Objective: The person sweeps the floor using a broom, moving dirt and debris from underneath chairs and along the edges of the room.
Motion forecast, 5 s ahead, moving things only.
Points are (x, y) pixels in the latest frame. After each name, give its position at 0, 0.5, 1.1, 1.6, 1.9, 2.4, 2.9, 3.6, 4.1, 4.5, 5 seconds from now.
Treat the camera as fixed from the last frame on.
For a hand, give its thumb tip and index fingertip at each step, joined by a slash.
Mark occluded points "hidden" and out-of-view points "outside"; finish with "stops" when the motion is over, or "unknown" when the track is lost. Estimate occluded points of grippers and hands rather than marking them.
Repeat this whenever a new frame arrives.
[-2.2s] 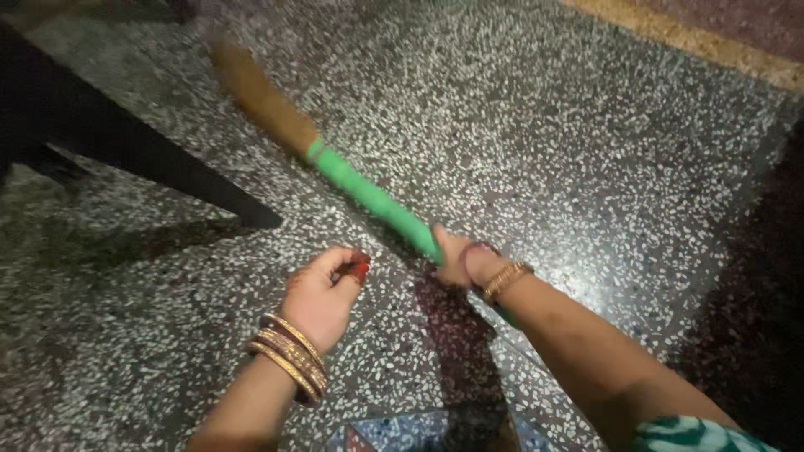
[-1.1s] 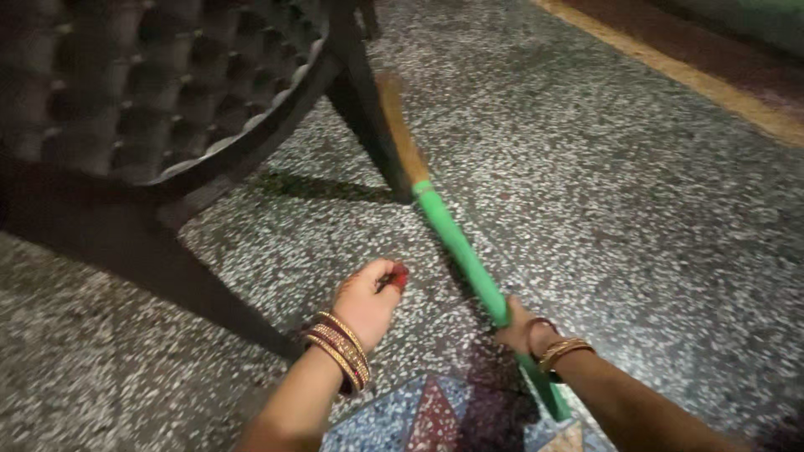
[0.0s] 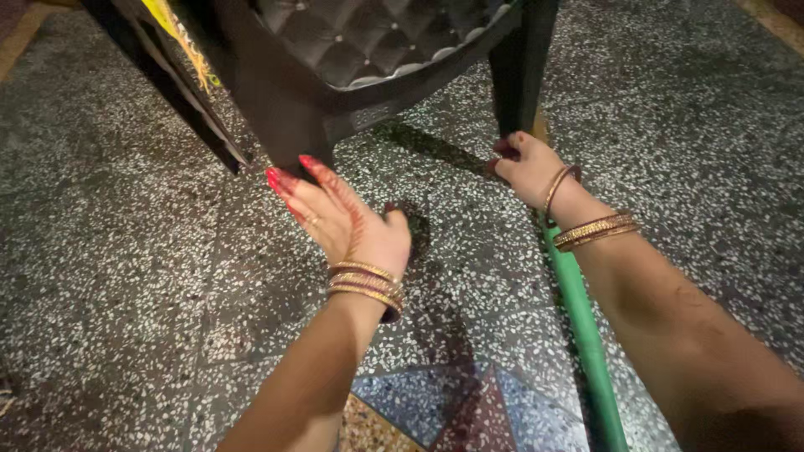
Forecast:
grass broom with green handle: (553, 232) (553, 232) (548, 198) (603, 200) (631, 223) (784, 225) (643, 312) (532, 269) (516, 272) (594, 246) (743, 223)
dark plastic armchair: (339, 69) (359, 25) outside stops
left hand: (394, 204)/(298, 159) (374, 146)/(311, 81) (402, 230)/(382, 185) (431, 251)/(416, 212) (440, 244)/(425, 200) (436, 264)/(427, 210) (426, 283)/(414, 236) (404, 281)/(387, 238) (409, 283)/(392, 239) (406, 282)/(389, 239) (426, 287)/(410, 243)
right hand: (494, 162)/(499, 148) (517, 226)/(519, 222) (557, 257)/(566, 237) (626, 253)/(638, 219) (662, 239)/(664, 233) outside (702, 331)/(714, 316) (654, 292)/(593, 245) (616, 290)/(576, 253) (664, 273)/(651, 249) outside

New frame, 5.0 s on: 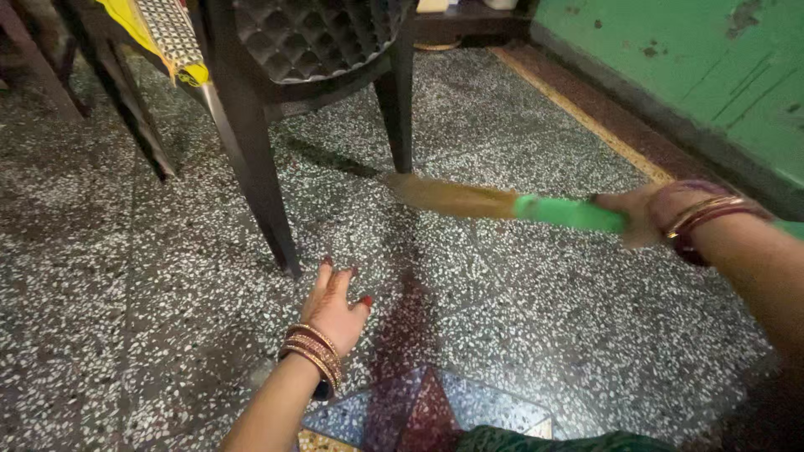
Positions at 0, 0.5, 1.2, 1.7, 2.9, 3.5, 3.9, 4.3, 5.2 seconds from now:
grass broom with green handle: (553, 211) (532, 307) (478, 285) (609, 197) (642, 212) (631, 224) (591, 225) (629, 219) (649, 237)
left hand: (367, 301)/(346, 269) (376, 303)/(357, 269) (362, 301)/(354, 274) (416, 256)/(414, 238) (520, 215)/(521, 203) (583, 165)/(589, 154) (608, 173)/(613, 164) (612, 205)/(620, 196) (588, 193)/(595, 187)
right hand: (630, 246)/(591, 215) (620, 320)/(565, 299) (551, 303)/(513, 279) (657, 212)/(653, 215) (683, 255)/(667, 237) (677, 264)/(653, 233) (623, 240)/(610, 233) (651, 257)/(651, 243) (650, 268)/(664, 266)

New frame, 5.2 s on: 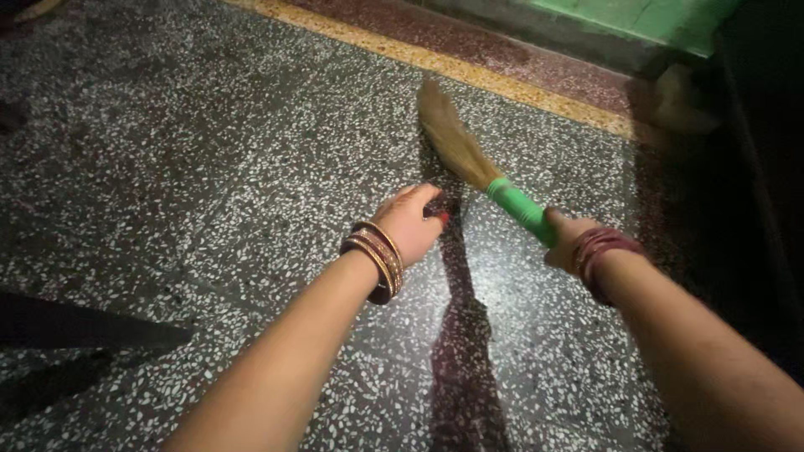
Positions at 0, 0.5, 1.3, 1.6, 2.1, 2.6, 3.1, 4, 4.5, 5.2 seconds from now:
grass broom with green handle: (516, 203) (417, 240) (299, 223) (299, 201) (308, 186) (528, 132) (525, 154) (447, 136) (427, 124) (297, 183)
left hand: (441, 218)/(440, 196) (412, 196)/(408, 177) (393, 161)/(393, 147) (385, 142)/(385, 130) (368, 134)/(367, 123) (370, 131)/(368, 119) (397, 112)/(395, 102) (387, 113)/(385, 104) (372, 141)/(371, 132) (307, 208)/(306, 237)
right hand: (544, 249)/(546, 226) (452, 259)/(422, 224) (383, 254)/(368, 243) (383, 220)/(370, 215) (401, 208)/(368, 185) (550, 187)/(560, 145) (532, 185)/(539, 178) (470, 182)/(472, 158) (443, 156)/(445, 144) (358, 212)/(324, 176)

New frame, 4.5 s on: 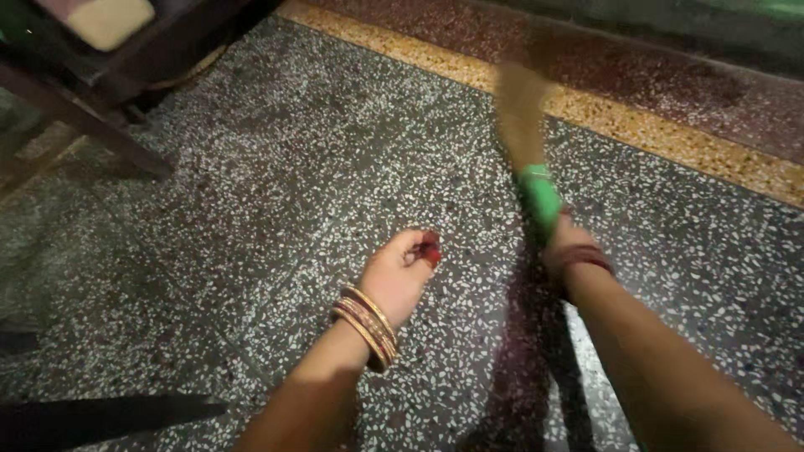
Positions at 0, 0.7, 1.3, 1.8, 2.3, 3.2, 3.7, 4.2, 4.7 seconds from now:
grass broom with green handle: (540, 195) (345, 290) (351, 228) (537, 170) (353, 249) (396, 212) (425, 304) (557, 169) (380, 257)
left hand: (433, 260)/(436, 243) (369, 294)/(366, 321) (382, 249)/(379, 244) (449, 260)/(447, 235) (447, 261)/(451, 246) (399, 270)/(405, 257) (423, 274)/(430, 263) (429, 249)/(432, 239) (482, 190)/(479, 181)
right hand: (555, 241)/(563, 222) (407, 335)/(378, 282) (487, 348)/(475, 295) (508, 258)/(535, 242) (459, 326)/(454, 305) (483, 303)/(478, 271) (588, 356)/(547, 314) (604, 278)/(614, 244) (541, 276)/(500, 243)

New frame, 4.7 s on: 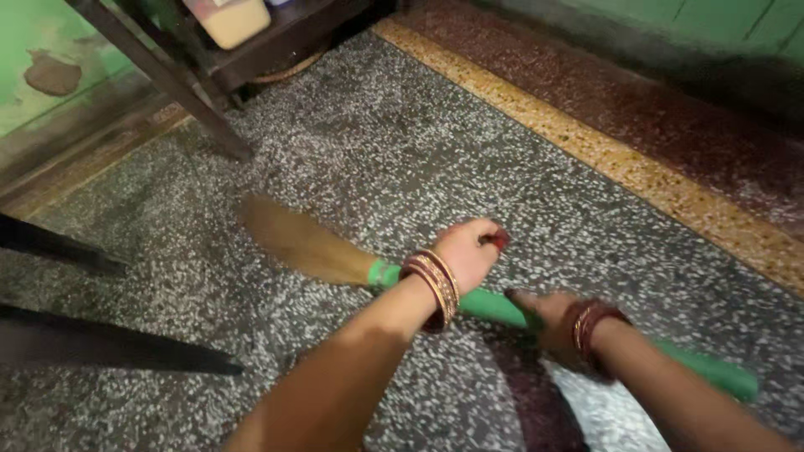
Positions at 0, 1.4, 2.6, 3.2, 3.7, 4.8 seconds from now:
grass broom with green handle: (396, 277) (522, 135) (492, 91) (338, 128) (461, 74) (404, 90)
left hand: (498, 244)/(500, 234) (529, 149)/(538, 147) (434, 79)/(440, 76) (403, 48)/(409, 46) (345, 94)/(351, 91) (315, 105)/(322, 98)
right hand: (543, 338)/(513, 295) (600, 261)/(612, 221) (496, 174)/(520, 153) (425, 164)/(402, 147) (486, 145)/(510, 113) (462, 142)/(460, 118)

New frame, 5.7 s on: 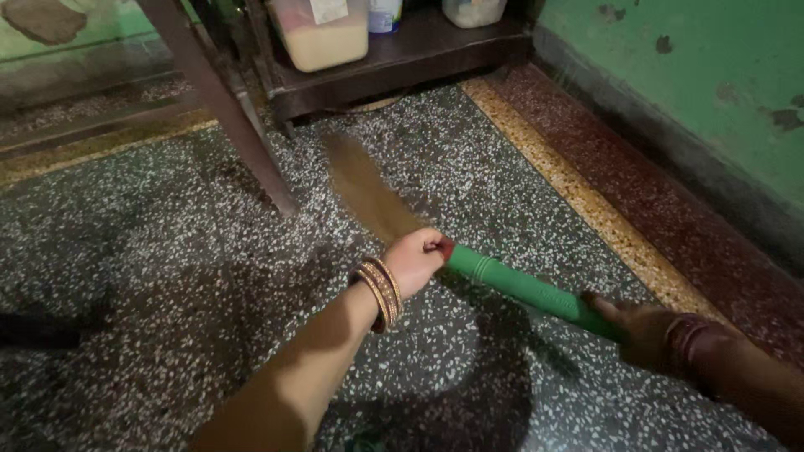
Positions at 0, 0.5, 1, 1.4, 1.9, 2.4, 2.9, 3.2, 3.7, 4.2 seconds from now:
grass broom with green handle: (475, 265) (456, 284) (490, 314) (604, 288) (515, 380) (707, 292) (499, 347) (467, 300) (439, 289) (403, 313)
left hand: (449, 252)/(452, 248) (412, 305)/(444, 253) (443, 317)/(462, 287) (473, 296)/(492, 271) (436, 267)/(437, 251) (435, 249)/(440, 236) (431, 271)/(434, 261) (404, 261)/(408, 251) (382, 275)/(383, 254) (378, 319)/(392, 293)
right hand: (624, 340)/(583, 295) (672, 375)/(621, 315) (598, 411)/(555, 334) (644, 346)/(627, 291) (603, 413)/(559, 368) (623, 330)/(625, 322) (566, 381)/(532, 336) (545, 337)/(505, 294) (510, 328)/(476, 288) (439, 356)/(421, 304)

